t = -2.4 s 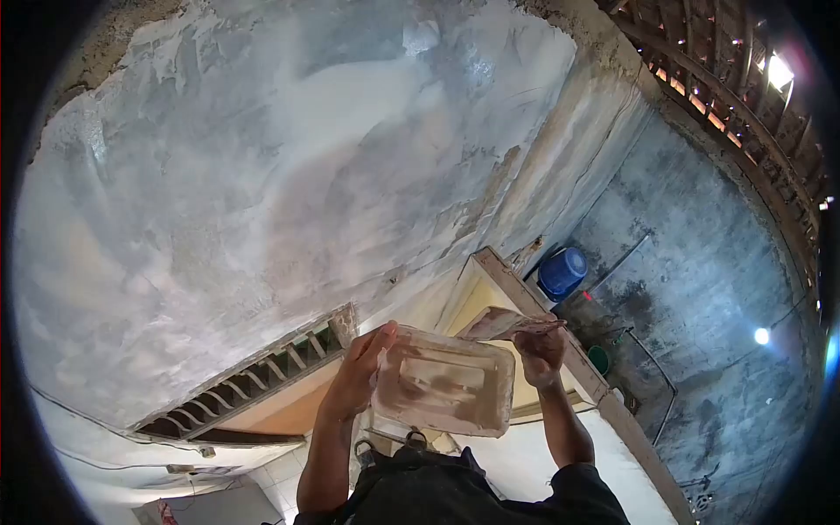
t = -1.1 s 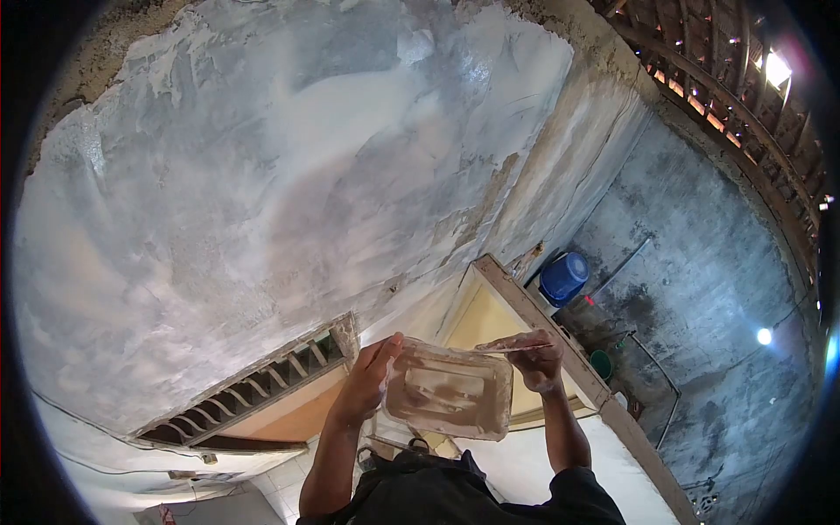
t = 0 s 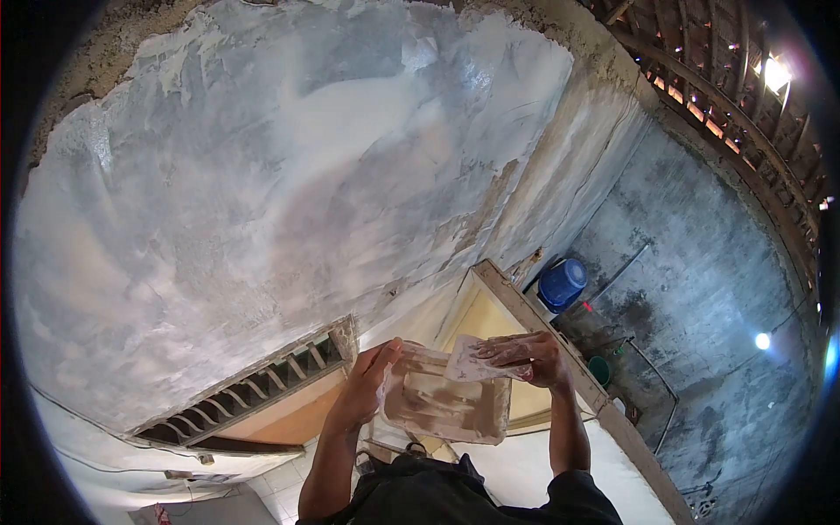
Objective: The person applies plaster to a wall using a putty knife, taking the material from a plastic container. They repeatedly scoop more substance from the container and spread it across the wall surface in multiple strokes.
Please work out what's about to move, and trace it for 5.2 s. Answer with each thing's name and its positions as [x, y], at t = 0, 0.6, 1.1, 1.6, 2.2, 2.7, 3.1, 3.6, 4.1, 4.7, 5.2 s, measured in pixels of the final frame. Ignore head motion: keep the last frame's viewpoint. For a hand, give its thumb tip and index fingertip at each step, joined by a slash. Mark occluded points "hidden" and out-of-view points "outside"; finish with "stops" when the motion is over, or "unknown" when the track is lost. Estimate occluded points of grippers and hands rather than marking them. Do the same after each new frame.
clear plastic plaster container: [445, 392] [430, 378] [428, 384] [407, 383] [387, 387] [382, 389] [381, 391] [392, 396] [390, 388] [367, 382] [374, 396]
wide putty knife: [486, 360] [546, 331] [442, 403] [432, 398] [410, 393] [395, 402] [401, 395] [433, 382] [395, 424] [455, 380] [397, 415]
left hand: [407, 377]/[401, 337] [373, 345]/[383, 336] [377, 351]/[394, 354] [351, 368]/[360, 372] [330, 379]/[346, 391] [332, 383]/[345, 375] [339, 388]/[350, 378] [347, 384]/[361, 379] [330, 377]/[346, 384] [311, 371]/[324, 379] [329, 371]/[339, 370]
right hand: [503, 371]/[494, 358] [563, 327]/[562, 318] [471, 398]/[448, 387] [464, 394]/[445, 381] [430, 409]/[430, 398] [409, 421]/[414, 409] [414, 415]/[418, 405] [448, 400]/[453, 388] [428, 436]/[411, 419] [466, 397]/[466, 390] [429, 412]/[414, 407]

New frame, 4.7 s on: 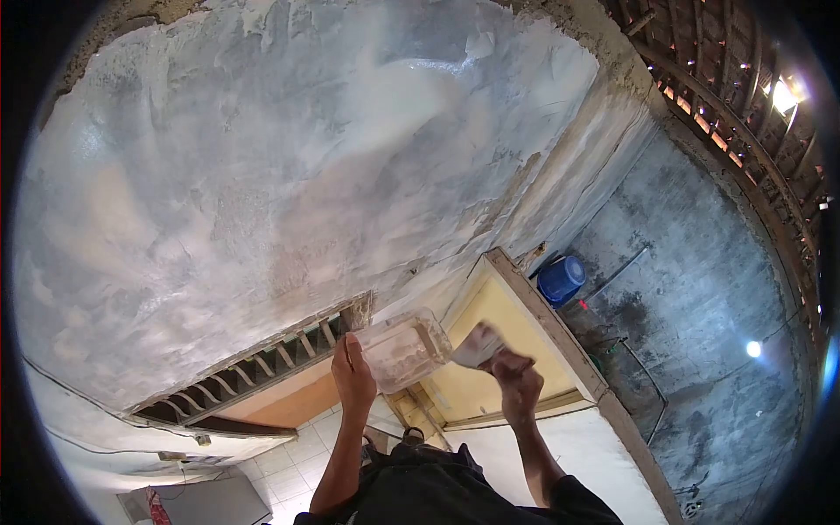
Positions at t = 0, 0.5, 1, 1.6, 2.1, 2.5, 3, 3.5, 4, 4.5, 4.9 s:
clear plastic plaster container: [403, 350] [410, 365] [407, 366] [417, 374] [420, 362] [437, 354] [442, 329] [439, 328] [425, 330] [426, 330] [410, 338]
wide putty knife: [487, 350] [429, 385] [423, 389] [438, 391] [549, 198] [497, 182] [519, 189] [476, 184] [469, 177] [489, 177] [553, 180]
left hand: [348, 338]/[357, 349] [367, 339]/[374, 339] [363, 339]/[370, 338] [380, 344]/[383, 345] [361, 336]/[368, 348] [383, 331]/[384, 343] [386, 317]/[386, 313] [380, 314]/[373, 311] [364, 321]/[358, 317] [366, 321]/[359, 314] [348, 324]/[343, 318]
right hand: [498, 366]/[497, 361] [461, 382]/[446, 377] [444, 388]/[436, 382] [454, 392]/[445, 373] [552, 211]/[550, 206] [499, 198]/[503, 185] [519, 194]/[520, 183] [489, 199]/[494, 182] [461, 202]/[470, 178] [487, 194]/[490, 179] [545, 189]/[549, 179]

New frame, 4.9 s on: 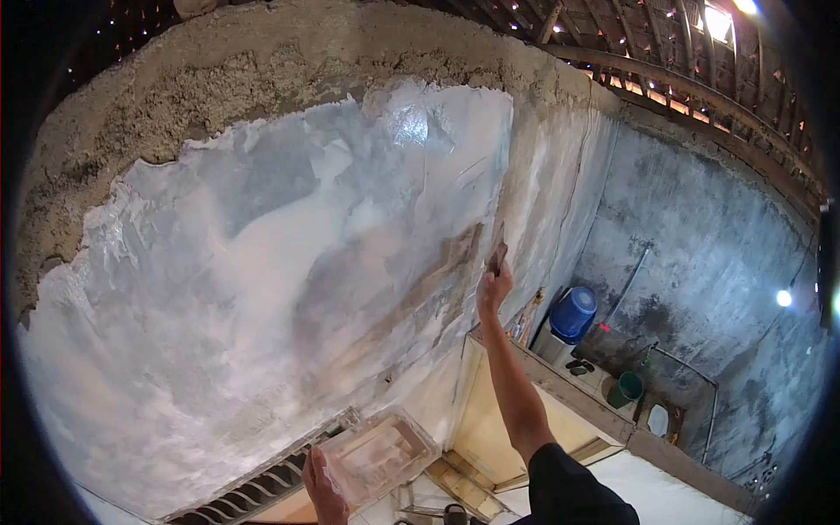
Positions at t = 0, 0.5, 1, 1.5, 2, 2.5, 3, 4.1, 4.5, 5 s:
clear plastic plaster container: [377, 457] [385, 451] [384, 449] [378, 450] [393, 444] [406, 446] [415, 443] [484, 467] [479, 465] [458, 462]
wide putty knife: [499, 251] [506, 255] [492, 270] [477, 278] [481, 288] [461, 305] [440, 318] [530, 444] [472, 481] [457, 480]
left hand: [311, 456]/[311, 447] [322, 447]/[322, 437] [314, 448]/[315, 439] [307, 450]/[307, 442] [338, 440]/[338, 431] [348, 441]/[347, 431] [355, 438]/[359, 431] [449, 429]/[458, 435] [447, 431]/[457, 443] [420, 435]/[428, 447]
right hand: [492, 264]/[494, 250] [503, 274]/[503, 262] [484, 287]/[489, 267] [478, 292]/[478, 283] [480, 303]/[483, 282] [470, 325]/[469, 306] [452, 342]/[446, 321] [549, 440]/[543, 438] [492, 480]/[487, 470] [473, 480]/[471, 474]

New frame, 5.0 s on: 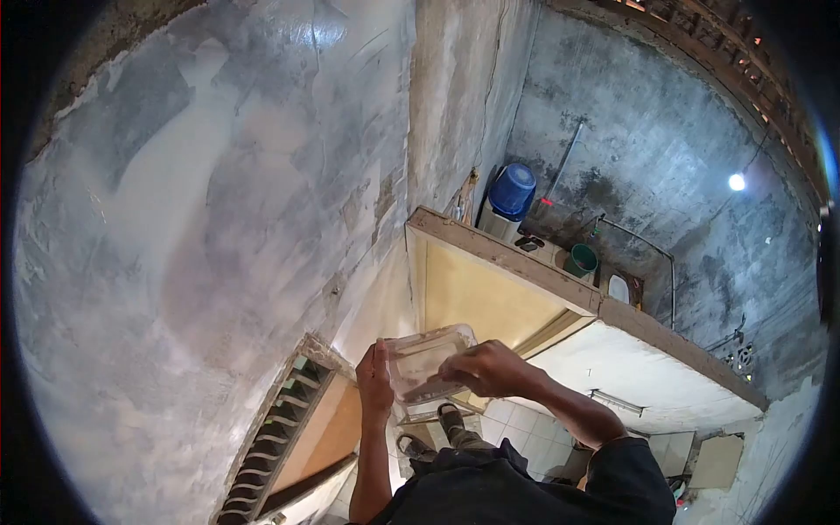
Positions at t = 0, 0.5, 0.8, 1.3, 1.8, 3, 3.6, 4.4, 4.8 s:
clear plastic plaster container: [430, 362] [430, 361] [416, 356] [361, 386] [363, 376] [358, 387] [354, 386] [343, 381] [348, 386]
wide putty knife: [436, 385] [438, 383] [469, 285] [379, 191] [405, 181] [367, 212] [367, 187] [302, 18] [321, 17]
left hand: [380, 343]/[394, 354] [379, 342]/[395, 352] [355, 347]/[367, 342] [299, 396]/[304, 385] [301, 388]/[304, 375] [298, 400]/[303, 388] [291, 400]/[296, 386] [272, 397]/[271, 380] [280, 396]/[292, 379]
right hand: [452, 380]/[448, 373] [454, 375]/[444, 368] [486, 285]/[474, 283] [379, 210]/[385, 187] [408, 193]/[404, 180] [373, 227]/[372, 216] [371, 212]/[373, 191] [303, 40]/[302, 41] [332, 32]/[319, 17]

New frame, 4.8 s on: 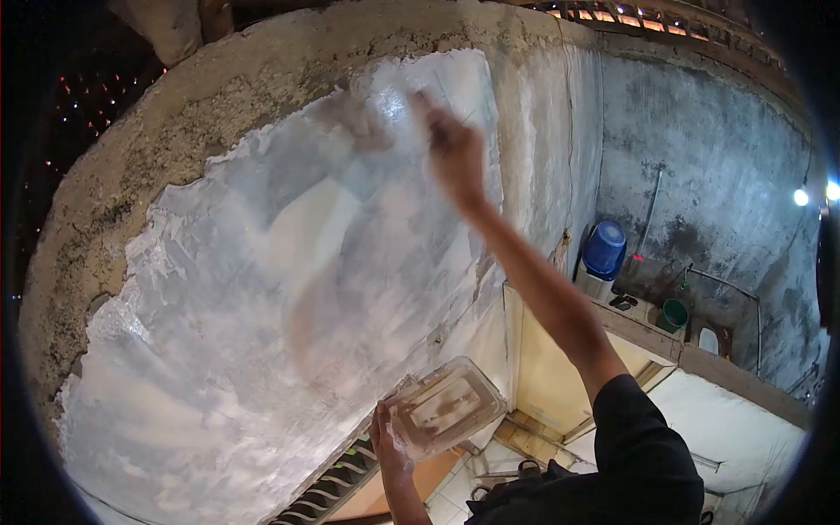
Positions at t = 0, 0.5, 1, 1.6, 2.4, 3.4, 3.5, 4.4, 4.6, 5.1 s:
clear plastic plaster container: [444, 408] [446, 408] [437, 416] [433, 409] [416, 390] [443, 392] [444, 393] [451, 399] [451, 400] [458, 396]
wide putty knife: [425, 115] [295, 181] [385, 178] [406, 128] [415, 127] [485, 148] [503, 128] [423, 179] [419, 277] [455, 103]
left hand: [384, 410]/[395, 399] [382, 408]/[395, 400] [374, 418]/[381, 406] [362, 417]/[363, 405] [351, 395]/[363, 390] [377, 398]/[382, 389] [381, 400]/[385, 390] [388, 402]/[387, 395] [385, 405]/[389, 395] [391, 400]/[402, 392]
right hand: [435, 128]/[423, 114] [330, 197]/[307, 175] [393, 214]/[382, 174] [406, 146]/[400, 120] [420, 146]/[415, 124] [494, 158]/[489, 144] [500, 136]/[499, 126] [441, 206]/[428, 176] [449, 296]/[423, 280] [462, 119]/[461, 107]

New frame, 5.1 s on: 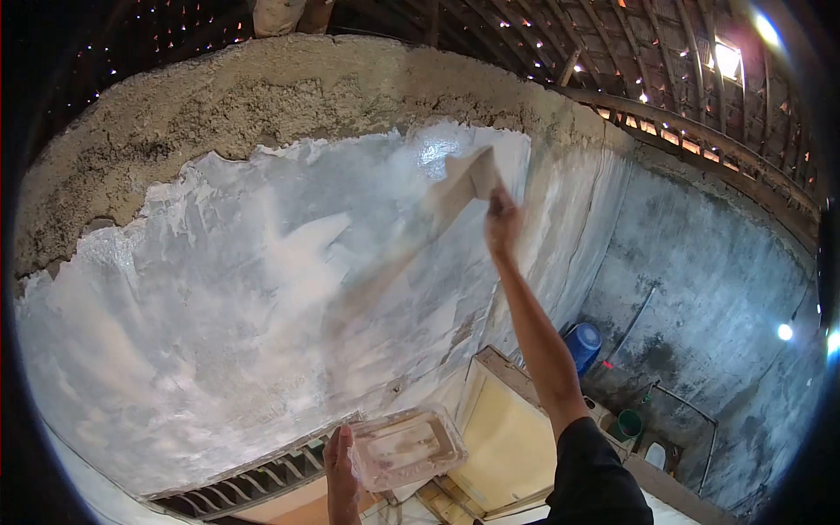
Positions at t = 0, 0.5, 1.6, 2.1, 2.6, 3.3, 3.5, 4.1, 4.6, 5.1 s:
clear plastic plaster container: [407, 446] [402, 452] [404, 453] [406, 460] [435, 481] [434, 484] [435, 485] [429, 485] [426, 482] [421, 463]
wide putty knife: [491, 181] [412, 309] [418, 296] [480, 391] [473, 432] [473, 445] [479, 449] [458, 458] [473, 449] [452, 461]
left hand: [343, 430]/[354, 427] [337, 435]/[348, 430] [339, 431]/[354, 428] [351, 437]/[364, 438] [389, 448]/[402, 452] [393, 451]/[409, 455] [393, 453]/[408, 457] [388, 450]/[403, 455] [380, 446]/[394, 448] [380, 437]/[393, 440]
right hand: [492, 198]/[495, 186] [430, 326]/[424, 309] [439, 311]/[437, 293] [494, 399]/[492, 387] [487, 439]/[486, 428] [489, 454]/[493, 443] [490, 460]/[485, 447] [493, 473]/[480, 457] [492, 452]/[483, 448] [471, 464]/[465, 458]

